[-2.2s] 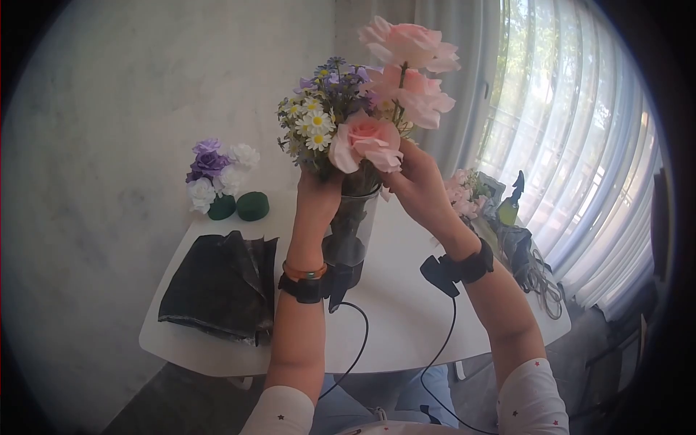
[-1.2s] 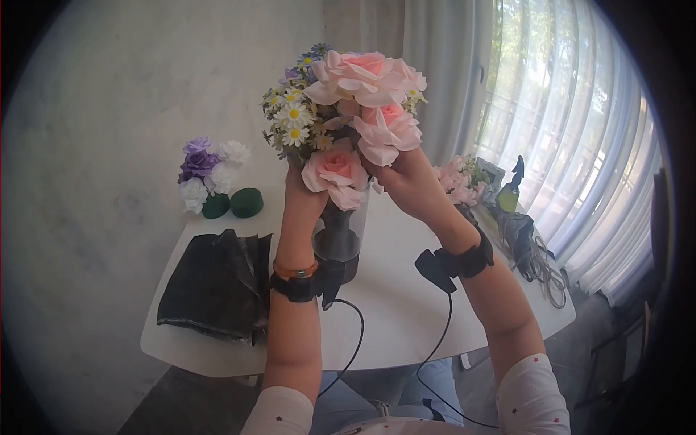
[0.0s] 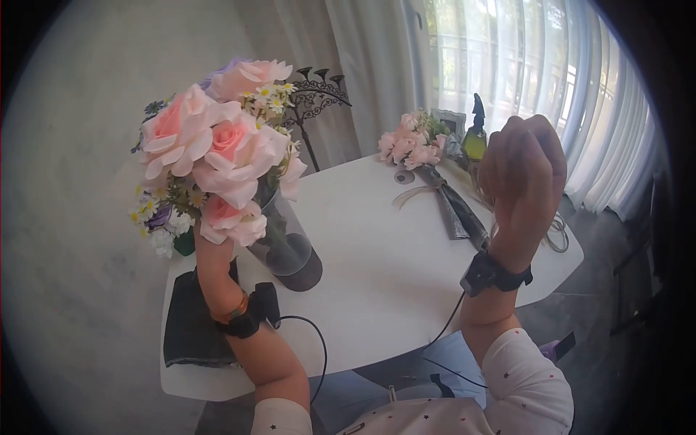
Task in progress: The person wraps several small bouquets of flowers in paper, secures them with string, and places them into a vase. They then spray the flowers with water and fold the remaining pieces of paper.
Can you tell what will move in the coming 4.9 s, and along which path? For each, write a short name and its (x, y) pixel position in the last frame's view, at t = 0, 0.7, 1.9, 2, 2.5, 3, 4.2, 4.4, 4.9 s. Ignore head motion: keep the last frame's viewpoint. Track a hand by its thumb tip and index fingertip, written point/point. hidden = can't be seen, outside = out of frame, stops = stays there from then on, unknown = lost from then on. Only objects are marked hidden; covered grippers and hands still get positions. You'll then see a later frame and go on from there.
pink, white and blue flower bouquet: (411, 150) (411, 150) (411, 150) (411, 150) (411, 152) (352, 193) (387, 172) (389, 177) (393, 177)
silver-black wrapping paper: (455, 209) (455, 209) (455, 209) (455, 209) (446, 211) (406, 265) (382, 275) stops
beige string: (415, 192) (415, 192) (415, 192) (415, 192) (415, 192) hidden (383, 236) (386, 236) (402, 220)
left hand: (234, 215)/(225, 201) (199, 251)/(223, 271) (436, 284)/(412, 273) (437, 286)/(411, 274) (434, 302)/(412, 275) (396, 228)/(376, 236) (391, 234)/(382, 219) (397, 240)/(378, 217) (394, 243)/(378, 222)
right hand: (533, 132)/(519, 146) (576, 146)/(558, 152) (559, 128)/(552, 139) (522, 139)/(519, 153) (441, 226)/(456, 203) (412, 270)/(414, 244) (394, 235)/(388, 239) (401, 223)/(404, 234) (447, 177)/(445, 188)

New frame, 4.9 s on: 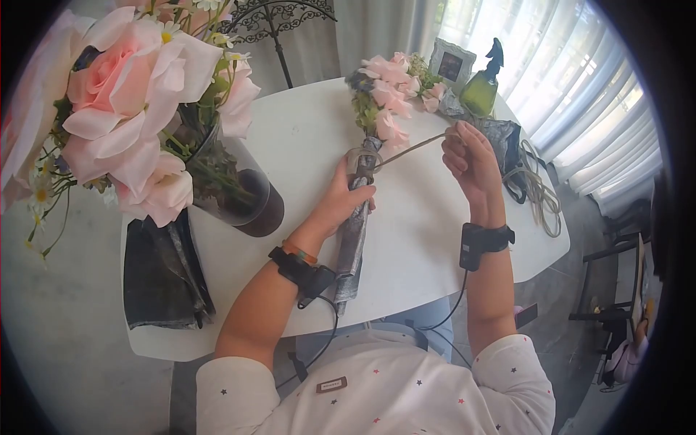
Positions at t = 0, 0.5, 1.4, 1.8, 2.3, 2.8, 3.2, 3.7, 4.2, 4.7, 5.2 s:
pink, white and blue flower bouquet: (381, 107) (379, 108) (396, 114) (419, 105) (386, 108) (414, 90) (390, 68) (426, 13) outside outside outside
silver-black wrapping paper: (355, 228) (363, 236) (366, 233) (373, 234) (379, 233) (375, 223) (375, 212) (406, 188) (460, 205) (528, 241) (551, 134)
beige string: (386, 160) (364, 168) (379, 154) (403, 162) (377, 168) (390, 165) (374, 169) (388, 141) (429, 140) (412, 164) (372, 93)
left hand: (375, 190)/(357, 160) (382, 197)/(378, 175) (379, 191)/(371, 159) (389, 203)/(394, 190) (386, 195)/(388, 179) (389, 192)/(395, 181) (381, 182)/(385, 152) (385, 115)/(423, 131) (454, 111)/(469, 125) (499, 163)/(487, 153) (480, 40)/(482, 46)
right hand: (456, 126)/(452, 138) (379, 188)/(381, 184) (385, 168)/(388, 170) (423, 136)/(419, 145) (389, 174)/(393, 175) (427, 156)/(421, 145) (487, 131)/(485, 122) (433, 144)/(430, 145) (471, 112)/(471, 108) (451, 114)/(449, 110) (430, 144)/(427, 145)

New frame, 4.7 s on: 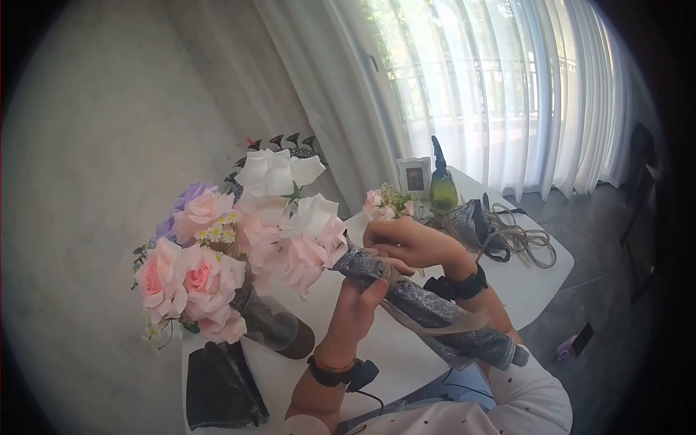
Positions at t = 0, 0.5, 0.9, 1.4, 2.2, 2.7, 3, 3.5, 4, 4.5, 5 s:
pink, white and blue flower bouquet: (285, 223) (272, 182) (297, 167) (274, 174) (168, 255) (218, 238) (214, 233) (180, 262) (224, 276) (231, 260) (248, 227)
silver-black wrapping paper: (424, 308) (423, 233) (388, 232) (397, 265) (339, 269) (331, 231) (364, 248) (345, 274) (368, 239) (362, 254) (367, 268)
beige string: (389, 281) (366, 233) (396, 221) (376, 244) (267, 292) (321, 254) (360, 205) (315, 300) (348, 259) (369, 228) (379, 264)
left hand: (382, 277)/(398, 265) (360, 207)/(376, 197) (365, 210)/(372, 207) (365, 224)/(363, 219) (238, 286)/(251, 242) (310, 237)/(286, 211) (319, 246)/(309, 223) (253, 314)/(272, 253) (301, 302)/(297, 236) (312, 282)/(318, 241) (340, 253)/(336, 230)
right hand: (375, 250)/(377, 246) (378, 270)/(379, 270) (402, 263)/(383, 248) (392, 246)/(378, 241) (356, 301)/(343, 302) (392, 286)/(389, 303) (429, 182)/(418, 190) (380, 273)/(386, 271) (428, 211)/(427, 207) (416, 199)/(412, 203) (364, 268)/(366, 242)

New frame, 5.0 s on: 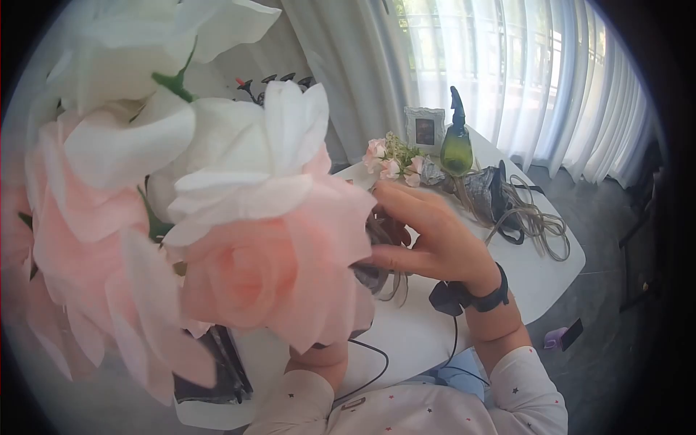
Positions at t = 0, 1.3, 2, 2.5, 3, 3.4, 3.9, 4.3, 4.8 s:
pink, white and blue flower bouquet: (190, 207) (88, 339) (121, 316) (137, 308) (220, 199) (391, 32) (387, 9) (332, 1) (346, 5)
silver-black wrapping paper: (372, 272) (317, 277) (324, 291) (338, 286) (368, 215) (384, 174) (387, 171) (363, 171) (352, 182)
beige string: (391, 272) (438, 180) (580, 151) (541, 222) stops
left hand: (331, 250)/(327, 204) (173, 336)/(202, 298) (177, 339)/(195, 300) (195, 331)/(216, 281) (330, 226)/(314, 191) (397, 207)/(365, 154) (361, 182)/(360, 171) (314, 185)/(328, 182) (312, 194)/(311, 222)
right hand: (366, 263)/(372, 223) (462, 145)/(460, 140) (584, 115)/(582, 115) (523, 181)/(529, 179) (359, 277)/(361, 229) (374, 169)/(390, 157) (375, 165)/(378, 124) (377, 161)/(384, 115) (363, 164)/(369, 124)

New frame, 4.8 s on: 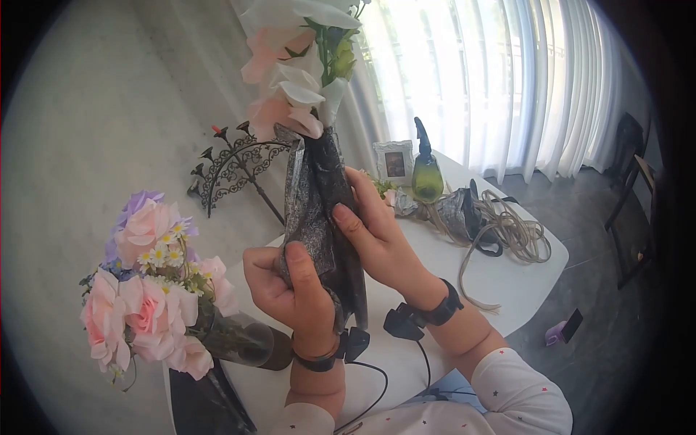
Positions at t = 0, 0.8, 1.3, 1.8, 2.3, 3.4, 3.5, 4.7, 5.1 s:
pink, white and blue flower bouquet: (304, 65) (299, 66) (321, 65) (308, 69) (411, 60) (519, 110) (514, 139) (438, 102) (284, 136)
silver-black wrapping paper: (323, 228) (302, 226) (302, 231) (281, 238) (295, 226) (284, 342) (231, 376) (195, 399) (195, 399)
left hand: (289, 244)/(291, 267) (255, 273)/(261, 295) (251, 282)/(258, 301) (222, 315)/(235, 330) (230, 318)/(240, 328) (203, 391)/(197, 384) (154, 395)/(154, 392) (258, 418)/(246, 396) (341, 330)/(342, 304)
right hand: (332, 211)/(335, 173) (332, 209)/(342, 173) (337, 202)/(353, 164) (356, 179)/(359, 159) (393, 157)/(401, 138) (507, 144)/(487, 122) (509, 148)/(494, 145) (430, 194)/(397, 177) (321, 286)/(296, 258)

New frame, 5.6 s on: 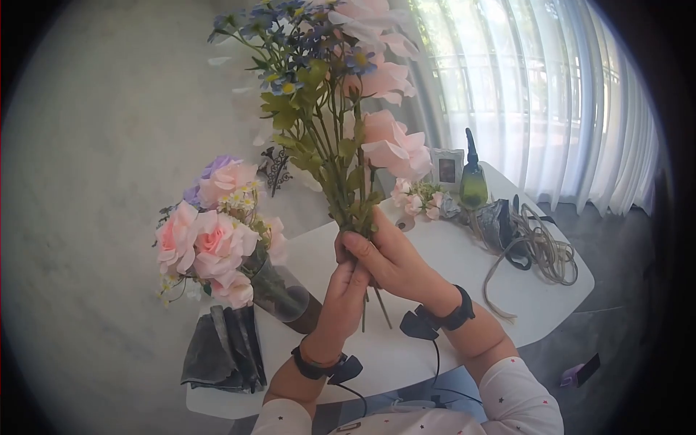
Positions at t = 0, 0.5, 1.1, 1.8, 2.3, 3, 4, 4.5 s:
pink, white and blue flower bouquet: (332, 103) (344, 132) (204, 211) (137, 232) (132, 245) (127, 259) stops
pink rose stem: (383, 98) (419, 137) (414, 143) (208, 159) (186, 198) (180, 233) (181, 245) (189, 245)
left hand: (361, 257)/(376, 249) (344, 275)/(350, 269) (261, 303)/(245, 294) (233, 275)/(208, 281) (231, 264)/(209, 275) (227, 268)/(205, 273) (229, 274)/(204, 277) (229, 274)/(204, 276)
right hand: (350, 234)/(342, 215) (380, 210)/(366, 202) (396, 201)/(375, 199) (204, 191)/(204, 186) (208, 232)/(209, 222) (236, 261)/(228, 251) (218, 263)/(226, 256) (218, 263)/(219, 255)

